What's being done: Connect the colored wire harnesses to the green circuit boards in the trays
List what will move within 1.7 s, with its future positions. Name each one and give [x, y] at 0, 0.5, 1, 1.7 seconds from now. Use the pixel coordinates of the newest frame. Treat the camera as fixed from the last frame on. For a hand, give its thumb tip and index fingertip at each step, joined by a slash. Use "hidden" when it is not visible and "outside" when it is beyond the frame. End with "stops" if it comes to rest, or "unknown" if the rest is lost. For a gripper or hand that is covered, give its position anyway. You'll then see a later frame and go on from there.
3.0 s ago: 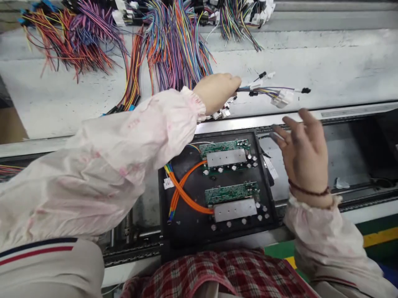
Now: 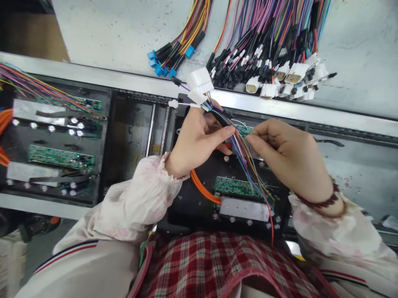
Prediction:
multicolored wire harness with large white connector: [223, 121] [210, 110] [206, 106] [209, 106]
left hand: [243, 129]/[220, 112] [227, 112]/[213, 115] unknown
right hand: [250, 139]/[252, 143] [300, 137]/[298, 134] [289, 136]/[288, 136] [282, 137]/[277, 136]

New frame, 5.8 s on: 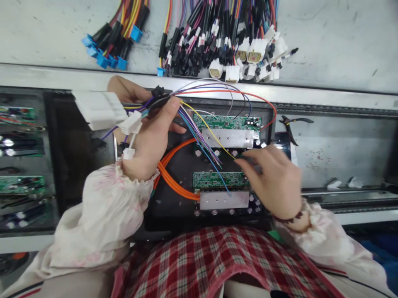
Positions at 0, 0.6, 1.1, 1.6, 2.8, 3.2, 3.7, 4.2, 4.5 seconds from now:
left hand: [178, 96]/[174, 108] [183, 94]/[173, 101] [179, 97]/[179, 108] [186, 107]/[167, 108] [191, 98]/[166, 119] [186, 100]/[154, 106] [194, 100]/[168, 125] [186, 97]/[159, 111] [185, 101]/[152, 108]
right hand: [243, 157]/[247, 156] [246, 158]/[243, 160] [256, 120]/[255, 118] [255, 119]/[255, 117] [235, 116]/[236, 117] [235, 115]/[236, 117] [232, 112]/[233, 114] [219, 123]/[216, 122] [209, 118]/[207, 119]

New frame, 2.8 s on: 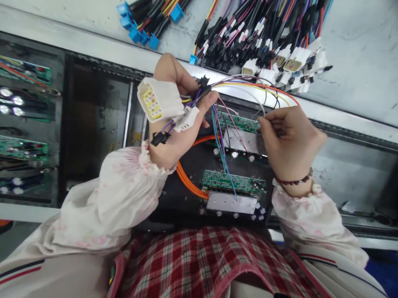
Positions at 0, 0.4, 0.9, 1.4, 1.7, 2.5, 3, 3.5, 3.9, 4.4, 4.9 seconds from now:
left hand: [233, 95]/[199, 111] [226, 95]/[194, 95] [235, 97]/[201, 118] [231, 92]/[198, 101] [229, 96]/[192, 97] [225, 96]/[205, 111] [215, 89]/[203, 100] [212, 90]/[201, 100] [217, 92]/[187, 91] [215, 92]/[191, 100] [222, 93]/[186, 94]
right hand: [263, 122]/[263, 123] [263, 121]/[263, 123] [260, 117]/[260, 119] [250, 125]/[246, 124] [237, 118]/[235, 119] [236, 116]/[234, 117] [250, 123]/[248, 122] [241, 119]/[240, 120] [239, 124]/[242, 122] [238, 119]/[237, 118] [237, 120]/[236, 120]

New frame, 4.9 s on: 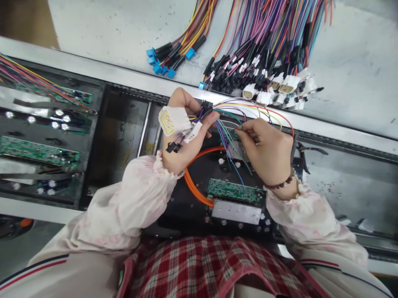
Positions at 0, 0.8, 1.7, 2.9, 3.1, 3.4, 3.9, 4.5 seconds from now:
left hand: [226, 113]/[197, 114] [232, 112]/[201, 113] [227, 112]/[209, 126] [227, 109]/[202, 115] [223, 109]/[205, 116] [226, 111]/[212, 125] [230, 114]/[209, 107] [223, 113]/[203, 110]
right hand: [239, 133]/[238, 133] [269, 138]/[266, 137] [253, 134]/[250, 135] [259, 133]/[264, 136] [258, 133]/[261, 136] [261, 133]/[263, 136] [257, 134]/[263, 132] [238, 131]/[234, 131]

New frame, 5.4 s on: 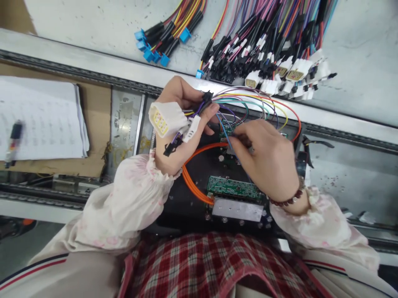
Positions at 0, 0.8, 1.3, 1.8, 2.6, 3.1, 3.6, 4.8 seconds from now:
multicolored wire harness with large white connector: [205, 103] [212, 105] [209, 106] [209, 105] [213, 108] [213, 113] stops
left hand: [229, 106]/[202, 105] [232, 117]/[210, 105] [229, 117]/[207, 110] [232, 121]/[209, 109] [234, 118]/[208, 111] [219, 121]/[207, 116] [219, 122]/[206, 120] [211, 156]/[220, 139]
right hand: [235, 135]/[236, 137] [260, 130]/[258, 129] [258, 132]/[258, 129] [266, 147]/[269, 145] [290, 144]/[290, 143] [284, 136]/[285, 135] [285, 136]/[286, 135] [225, 116]/[221, 93]

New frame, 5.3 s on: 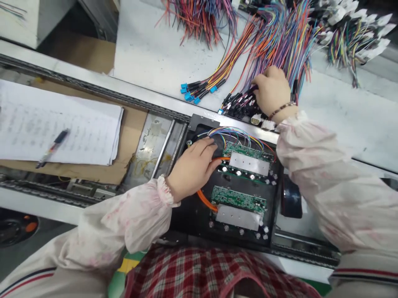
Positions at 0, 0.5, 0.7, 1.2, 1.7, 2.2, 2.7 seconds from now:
pink and purple wire harness with black connectors: [254, 89] [262, 127] [246, 135] [233, 131] [217, 121] [212, 122] [219, 125]
left hand: [219, 160]/[218, 148] [266, 138]/[274, 139] [256, 137]/[249, 138] [251, 140]/[236, 129] [236, 125]/[224, 124] [236, 125]/[218, 121] [234, 126]/[219, 122]

